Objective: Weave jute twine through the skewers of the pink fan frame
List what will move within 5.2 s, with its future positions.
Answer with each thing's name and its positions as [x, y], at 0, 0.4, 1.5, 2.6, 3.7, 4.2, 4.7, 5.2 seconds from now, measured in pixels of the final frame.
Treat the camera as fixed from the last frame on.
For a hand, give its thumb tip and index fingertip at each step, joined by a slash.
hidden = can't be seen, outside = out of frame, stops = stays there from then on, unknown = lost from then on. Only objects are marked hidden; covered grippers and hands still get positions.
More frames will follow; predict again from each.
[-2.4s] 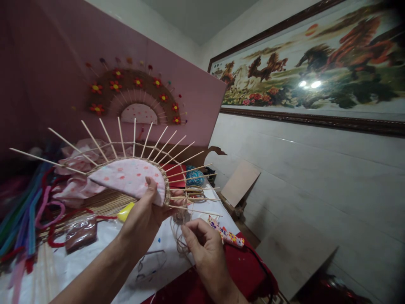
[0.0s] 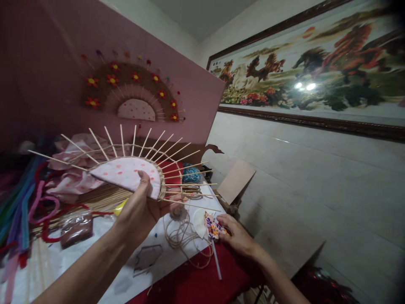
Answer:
floral patterned glue gun: [214, 227] [215, 228] [217, 221] [200, 222] [191, 221] stops
left hand: [154, 173]/[165, 175] [152, 173]/[165, 177] [150, 173]/[162, 179] [139, 172]/[166, 176] [142, 173]/[169, 177] stops
right hand: [223, 236]/[214, 221] [223, 241]/[214, 226] [222, 234]/[216, 224] [201, 230]/[189, 233] [196, 224]/[185, 235] [195, 225]/[185, 238] stops

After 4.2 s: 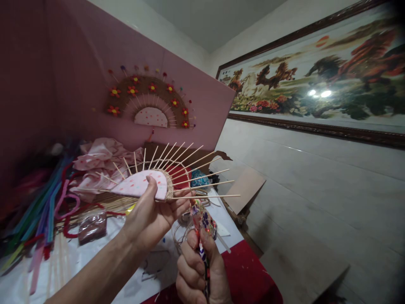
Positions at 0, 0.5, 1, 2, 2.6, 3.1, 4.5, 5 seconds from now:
pink fan frame with skewers: [142, 182] [142, 182] [141, 181] [137, 179] [138, 178] [138, 175] stops
floral patterned glue gun: [203, 228] [203, 228] [203, 229] [257, 221] [225, 239] [228, 246] stops
right hand: [207, 232]/[197, 244] [207, 232]/[197, 245] [207, 233]/[196, 247] [244, 227]/[236, 226] [233, 239]/[224, 224] [194, 212]/[194, 214] [188, 215]/[183, 224] [192, 215]/[186, 227]

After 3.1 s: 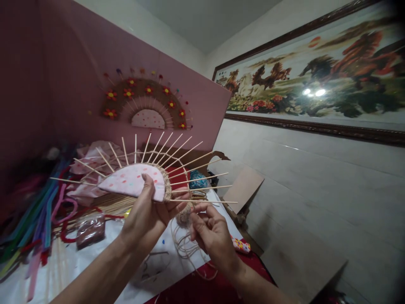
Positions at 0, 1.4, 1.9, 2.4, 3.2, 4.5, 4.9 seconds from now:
jute twine: [185, 236] [179, 233] [179, 232] [179, 231] [192, 239] stops
right hand: [192, 212]/[192, 214] [186, 215]/[181, 225] [189, 216]/[184, 227] [189, 217]/[183, 225] [203, 201]/[202, 206] [202, 200]/[205, 203] [207, 199]/[204, 200]

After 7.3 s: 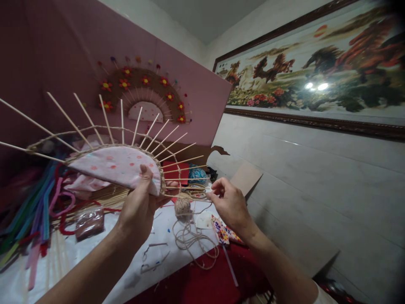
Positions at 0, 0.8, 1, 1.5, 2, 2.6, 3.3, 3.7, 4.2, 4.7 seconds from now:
jute twine: [190, 233] [190, 233] [182, 232] [176, 229] stops
left hand: [155, 167]/[162, 172] [151, 166]/[158, 169] [149, 164]/[159, 172] [149, 162]/[161, 173] [151, 164]/[165, 176] [151, 165]/[167, 176] [151, 166]/[167, 177] [153, 164]/[168, 178] stops
right hand: [209, 192]/[212, 190] [201, 209]/[201, 202] [187, 229]/[185, 223] [174, 230]/[177, 218] [183, 202]/[178, 209] [181, 201]/[180, 211] [186, 201]/[179, 211] stops

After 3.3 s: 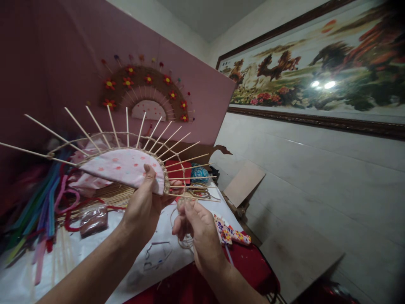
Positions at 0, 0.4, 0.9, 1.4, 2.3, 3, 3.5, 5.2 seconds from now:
pink fan frame with skewers: [125, 165] [125, 165] [125, 164] [126, 164] [129, 162] [134, 163] [136, 163] hidden
jute twine: [180, 233] [181, 233] [180, 233] [178, 231] [185, 230] [186, 229] [188, 231] [201, 245]
left hand: [153, 165]/[170, 177] [155, 163]/[170, 177] [156, 164]/[169, 176] [157, 165]/[170, 176] [165, 169]/[172, 176] [168, 169]/[175, 178] [170, 169]/[175, 174] unknown
right hand: [188, 201]/[181, 211] [189, 200]/[181, 211] [189, 200]/[181, 211] [188, 201]/[182, 210] [190, 207]/[186, 208] [195, 198]/[192, 200] [197, 197]/[199, 201] [201, 160]/[211, 163]

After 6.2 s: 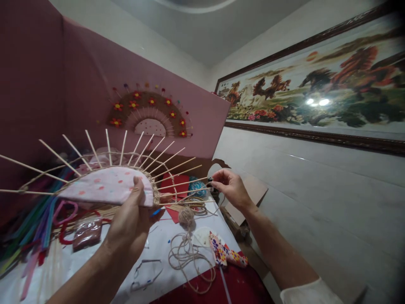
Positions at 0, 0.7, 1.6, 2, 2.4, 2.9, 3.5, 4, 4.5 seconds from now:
pink fan frame with skewers: [111, 182] [135, 180] [142, 178] [147, 178] [147, 179] [148, 180] [148, 183] [135, 181] [134, 183]
jute twine: [190, 249] [193, 243] [193, 245] [193, 244] [194, 244] [194, 245] [194, 246] [184, 240] [179, 243]
left hand: [148, 178]/[153, 186] [171, 185]/[173, 190] [172, 186]/[177, 193] [175, 185]/[182, 201] [177, 187]/[186, 202] [178, 186]/[184, 199] [174, 187]/[178, 195] [163, 181]/[167, 192] [163, 181]/[167, 192]
right hand: [212, 182]/[213, 180] [211, 170]/[206, 172] [209, 172]/[203, 174] [208, 172]/[202, 175] [207, 172]/[201, 174] [208, 172]/[200, 174] [211, 172]/[207, 173] [193, 230]/[190, 220] [188, 219]/[184, 214]

